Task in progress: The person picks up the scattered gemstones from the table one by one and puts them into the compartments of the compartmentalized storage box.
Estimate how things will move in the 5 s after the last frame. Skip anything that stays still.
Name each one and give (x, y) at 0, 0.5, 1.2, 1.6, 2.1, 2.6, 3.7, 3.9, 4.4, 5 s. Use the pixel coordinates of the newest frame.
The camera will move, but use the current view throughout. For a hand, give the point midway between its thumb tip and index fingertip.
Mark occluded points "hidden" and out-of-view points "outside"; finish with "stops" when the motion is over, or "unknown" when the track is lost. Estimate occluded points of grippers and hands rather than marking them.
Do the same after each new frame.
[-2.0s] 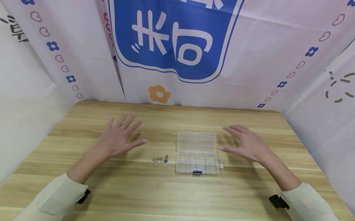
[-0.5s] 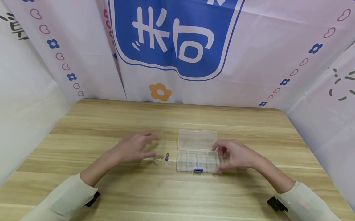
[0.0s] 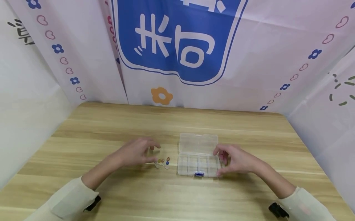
reddish-brown gemstone: (168, 159) (168, 159) (169, 157) (169, 158) (169, 158) (169, 157) (169, 157) (170, 155) (177, 153) (187, 153)
left hand: (155, 153) (159, 155) (164, 157) (164, 157) (165, 158) (165, 158) (165, 157) (166, 154) (173, 153) (182, 153)

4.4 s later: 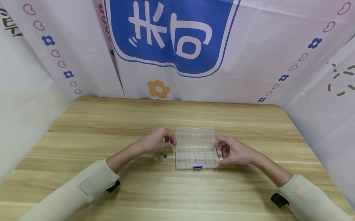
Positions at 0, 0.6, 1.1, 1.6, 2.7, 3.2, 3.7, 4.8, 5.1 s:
reddish-brown gemstone: (175, 147) (184, 147) (191, 147) (195, 147) (204, 150) (206, 150) hidden (213, 153) (213, 153)
left hand: (170, 147) (179, 147) (185, 147) (190, 148) (198, 150) (201, 150) (204, 149) (180, 143) (174, 142)

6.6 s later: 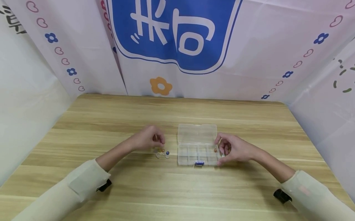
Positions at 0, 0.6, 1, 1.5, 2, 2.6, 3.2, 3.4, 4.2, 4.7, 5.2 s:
pale gray gemstone: hidden (156, 151) (156, 151) (157, 148) (162, 144) (168, 142) (173, 142) (177, 143) (187, 144) (194, 144) (200, 146)
left hand: (158, 146) (152, 152) (151, 152) (152, 149) (157, 145) (163, 142) (168, 142) (172, 142) (182, 143) (188, 144) (194, 146)

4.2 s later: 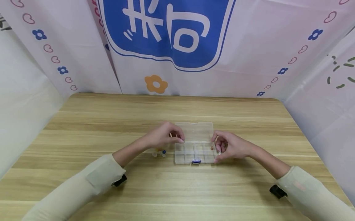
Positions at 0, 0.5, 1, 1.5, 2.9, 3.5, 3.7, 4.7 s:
pale gray gemstone: (184, 142) (190, 143) (196, 144) (199, 145) hidden (212, 157) stops
left hand: (179, 142) (184, 143) (191, 145) (194, 146) (204, 150) (191, 147) (186, 148) (155, 147)

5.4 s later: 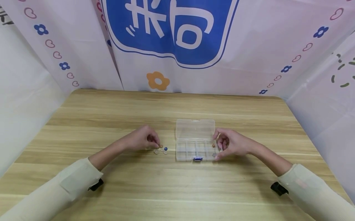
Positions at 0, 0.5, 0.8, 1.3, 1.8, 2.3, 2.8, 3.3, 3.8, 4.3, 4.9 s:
yellow gemstone: (158, 146) (160, 146) (162, 143) (167, 141) (173, 140) (177, 139) (183, 140) (189, 142) (195, 142) (198, 141) (200, 141)
left hand: (154, 147) (155, 147) (157, 144) (162, 142) (167, 141) (172, 140) (177, 140) (184, 142) (189, 142) (192, 142) (195, 142)

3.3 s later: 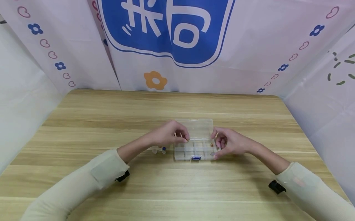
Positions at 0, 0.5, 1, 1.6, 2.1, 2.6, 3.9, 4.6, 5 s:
yellow gemstone: (187, 141) (193, 141) (196, 141) (198, 141) (198, 145) stops
left hand: (182, 142) (187, 142) (191, 141) (193, 142) (194, 140) (185, 139) (157, 144) stops

